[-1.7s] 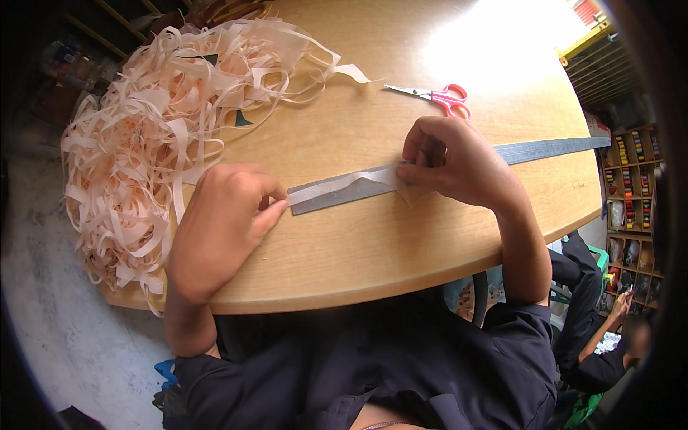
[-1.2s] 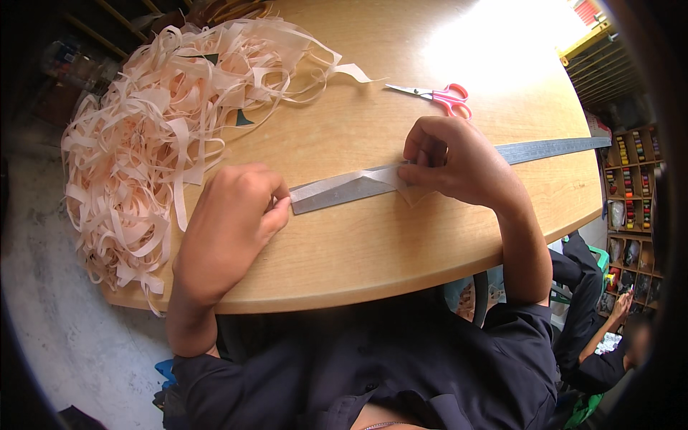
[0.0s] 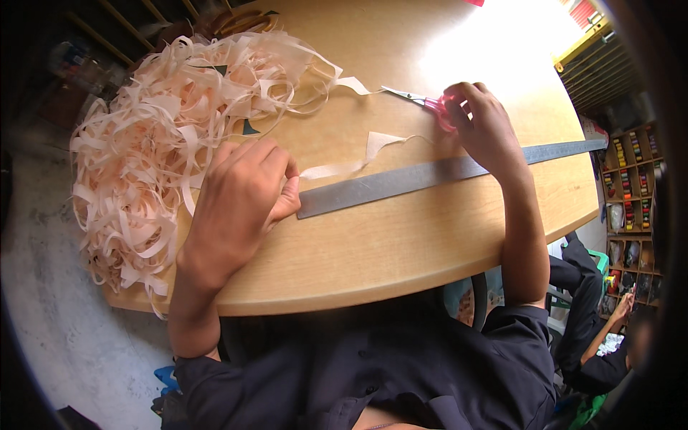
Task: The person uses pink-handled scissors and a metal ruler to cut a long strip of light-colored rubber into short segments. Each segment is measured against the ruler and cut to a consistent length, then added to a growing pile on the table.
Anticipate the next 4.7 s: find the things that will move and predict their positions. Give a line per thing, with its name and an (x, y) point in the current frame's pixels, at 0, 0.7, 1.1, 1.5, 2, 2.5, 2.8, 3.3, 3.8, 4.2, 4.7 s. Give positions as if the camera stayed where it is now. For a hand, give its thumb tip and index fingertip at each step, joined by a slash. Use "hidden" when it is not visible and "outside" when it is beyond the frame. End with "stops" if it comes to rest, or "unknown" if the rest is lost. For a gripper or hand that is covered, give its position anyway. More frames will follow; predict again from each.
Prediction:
pink-handled scissors: (428, 103) (419, 102) (355, 185) (362, 212) (362, 205) (362, 200) (362, 201) (373, 199) (421, 153) (404, 165) (631, 157)
pale rubber segment with triangular end: (355, 167) (332, 123) (336, 116) (346, 121) (359, 129) (363, 130) (357, 121) (359, 122) (365, 139) (372, 156) (595, 111)
long pale rubber strip: (188, 199) (188, 191) (188, 186) (188, 181) (194, 194) (196, 191) (195, 190) (194, 190) (203, 192) (209, 191) (200, 195)
left hand: (290, 186)/(283, 178) (269, 160)/(261, 148) (278, 148)/(269, 140) (290, 151)/(285, 147) (307, 157)/(302, 154) (308, 159)/(307, 147) (308, 158)/(305, 148) (308, 152)/(304, 144) (332, 174)/(326, 164) (331, 175)/(327, 164) (304, 154)/(308, 145)
right hand: (445, 108)/(448, 104) (440, 124)/(431, 104) (367, 227)/(359, 200) (350, 243)/(373, 246) (351, 232)/(368, 239) (352, 227)/(368, 240) (353, 229)/(371, 239) (364, 217)/(384, 240) (372, 178)/(393, 145) (371, 183)/(383, 159) (608, 134)/(619, 137)

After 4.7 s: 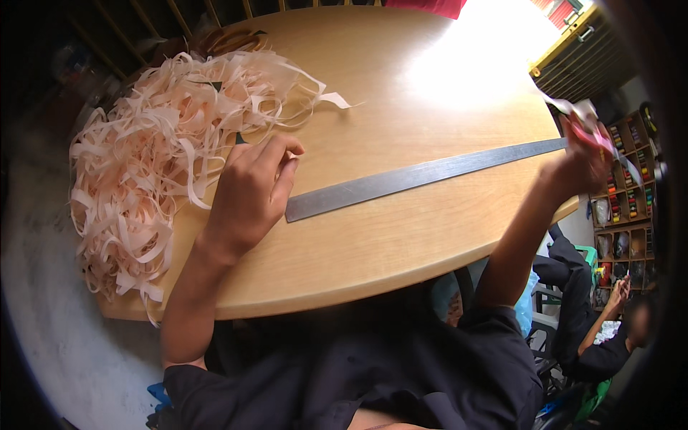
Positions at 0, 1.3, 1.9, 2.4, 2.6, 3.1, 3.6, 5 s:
pink-handled scissors: (602, 143) (546, 191) (359, 146) (380, 145) (382, 148) (384, 152) (384, 151) (330, 210)
pale rubber segment with triangular end: (564, 106) (585, 174) hidden hidden hidden hidden hidden hidden
short pale rubber segment: hidden hidden (326, 197) (335, 197) (329, 200) (330, 199) (330, 202) (322, 142)
long pale rubber strip: (197, 201) (201, 205) (202, 205) (209, 181) (203, 176) (199, 171) (204, 173) hidden
left hand: (292, 163)/(295, 155) (316, 183)/(319, 165) (318, 189)/(320, 171) (293, 208)/(288, 203) (282, 218)/(279, 210) (281, 216)/(279, 203) (279, 216)/(275, 208) (281, 169)/(280, 163)
right hand: (578, 126)/(589, 128) (523, 189)/(535, 180) (339, 184)/(353, 159) (376, 184)/(386, 158) (378, 185)/(389, 159) (377, 188)/(390, 159) (378, 185)/(390, 157) (300, 240)/(335, 246)

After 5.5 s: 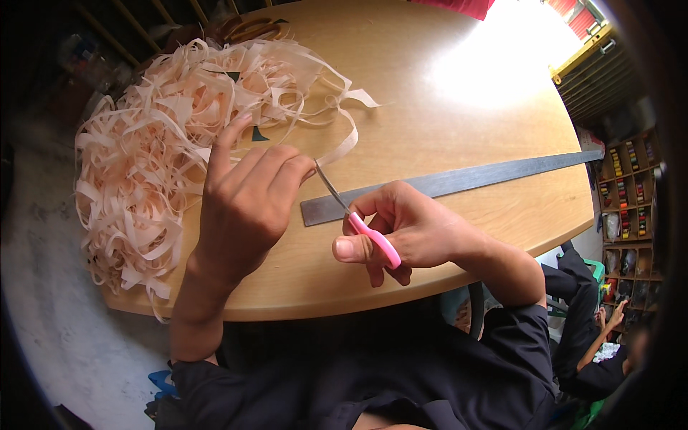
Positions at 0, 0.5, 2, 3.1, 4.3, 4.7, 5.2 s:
pink-handled scissors: (353, 217) (355, 217) (374, 149) (511, 310) (356, 145) (376, 147) (373, 158)
short pale rubber segment: (350, 140) (349, 137) (331, 163) hidden hidden hidden hidden
long pale rubber strip: hidden hidden hidden (341, 177) (328, 167) (339, 172) (341, 184)
left hand: (303, 171)/(302, 165) (302, 171)/(303, 166) (284, 148)/(282, 139) (334, 177)/(332, 170) (325, 171)/(327, 172) (333, 170)/(335, 174) (339, 186)/(339, 185)
right hand: (324, 251)/(354, 254) (327, 251)/(360, 257) (359, 165)/(376, 156) (510, 304)/(504, 310) (339, 178)/(346, 174) (349, 176)/(349, 173) (350, 188)/(355, 179)

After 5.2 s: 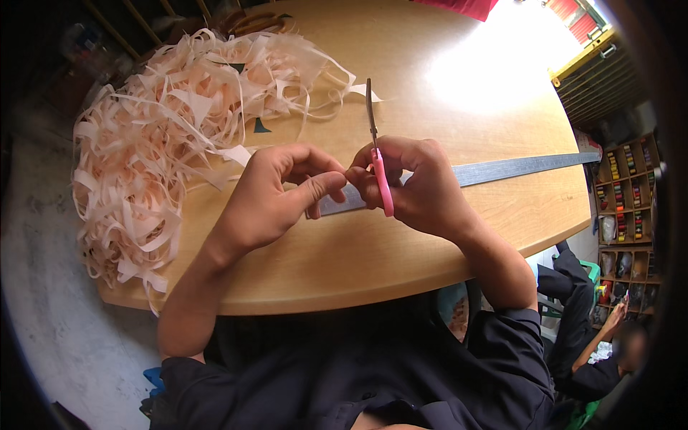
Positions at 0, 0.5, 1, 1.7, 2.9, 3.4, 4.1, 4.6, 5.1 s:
pink-handled scissors: (376, 152) (405, 130) (423, 123) (412, 158) (416, 161) stops
short pale rubber segment: hidden (354, 171) (346, 158) (354, 192) stops
long pale rubber strip: (344, 176) (212, 175) (197, 151) (198, 177) (217, 166) (211, 170) (206, 178) stops
left hand: (342, 178)/(342, 177) (323, 188)/(325, 177) (290, 172)/(283, 171) (290, 204)/(268, 219) (301, 213)/(300, 191) (297, 208)/(290, 202) (288, 207)/(285, 198) (288, 213)/(291, 203) (292, 217)/(293, 208)
right hand: (352, 180)/(358, 172) (380, 156)/(383, 161) (405, 149)/(402, 157) (410, 180)/(425, 187) (420, 180)/(424, 184) (420, 178)/(424, 183) (420, 175)/(426, 186) (412, 180)/(431, 184) (409, 181)/(433, 185)

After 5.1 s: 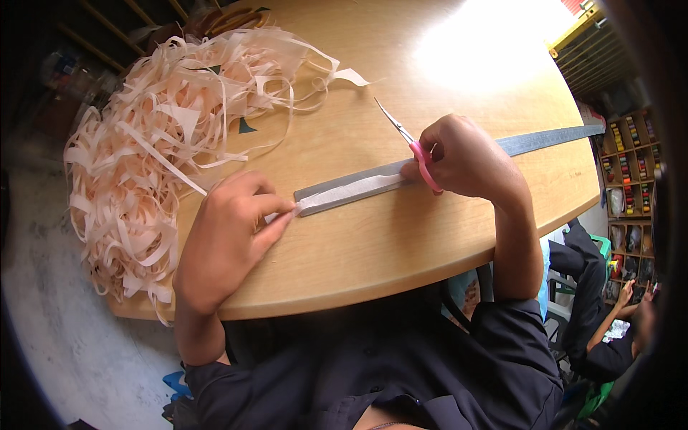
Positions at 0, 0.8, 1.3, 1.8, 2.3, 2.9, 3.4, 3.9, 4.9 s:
pink-handled scissors: (414, 145) (416, 144) (444, 104) (383, 141) (347, 216) (344, 205) (342, 207) (342, 207) (374, 137)
short pale rubber segment: (350, 189) (349, 190) (348, 172) (331, 148) (331, 137) (336, 137) (326, 128) (320, 122) (316, 133)
long pale rubber strip: (193, 184) (199, 182) (197, 170) (183, 174) (178, 175) (181, 174) (181, 172) (180, 171) (201, 177)
left hand: (286, 216)/(287, 207) (287, 214)/(281, 209) (285, 201)/(277, 194) (280, 173)/(272, 164) (287, 167)/(278, 161) (293, 170)/(288, 161) (290, 168)/(286, 159) (287, 170)/(285, 159) (297, 175)/(286, 170)
right hand: (407, 167)/(434, 168) (411, 168)/(427, 166) (415, 138)/(438, 131) (380, 193)/(381, 168) (330, 239)/(367, 267) (332, 220)/(367, 259) (330, 236)/(362, 256) (330, 233)/(362, 258) (352, 167)/(358, 168)

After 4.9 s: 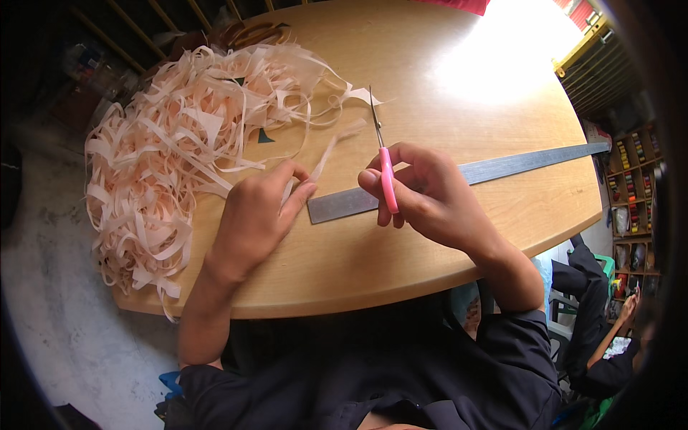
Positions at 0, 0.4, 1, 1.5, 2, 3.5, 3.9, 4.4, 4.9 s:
pink-handled scissors: (384, 153) (366, 176) (388, 153) (569, 265) (522, 312) (385, 123) (384, 120) (427, 143) (427, 144)
short pale rubber segment: (330, 147) (336, 155) (359, 154) hidden hidden hidden hidden hidden hidden
long pale rubber strip: (220, 181) (229, 179) (234, 178) (227, 222) (237, 252) (334, 169) (335, 167) (353, 204) (359, 208)
left hand: (311, 185)/(300, 180) (327, 201)/(323, 193) (341, 217)/(320, 201) (282, 239)/(266, 220) (296, 429)/(290, 411) (348, 183)/(352, 148) (346, 184)/(348, 136) (304, 215)/(299, 212) (295, 218)/(289, 216)
right hand: (363, 179)/(368, 181) (359, 214)/(349, 193) (356, 188)/(359, 170) (560, 254)/(564, 254) (516, 309)/(519, 313) (351, 160)/(366, 147) (346, 162)/(361, 146) (408, 184)/(425, 170) (408, 183)/(424, 168)

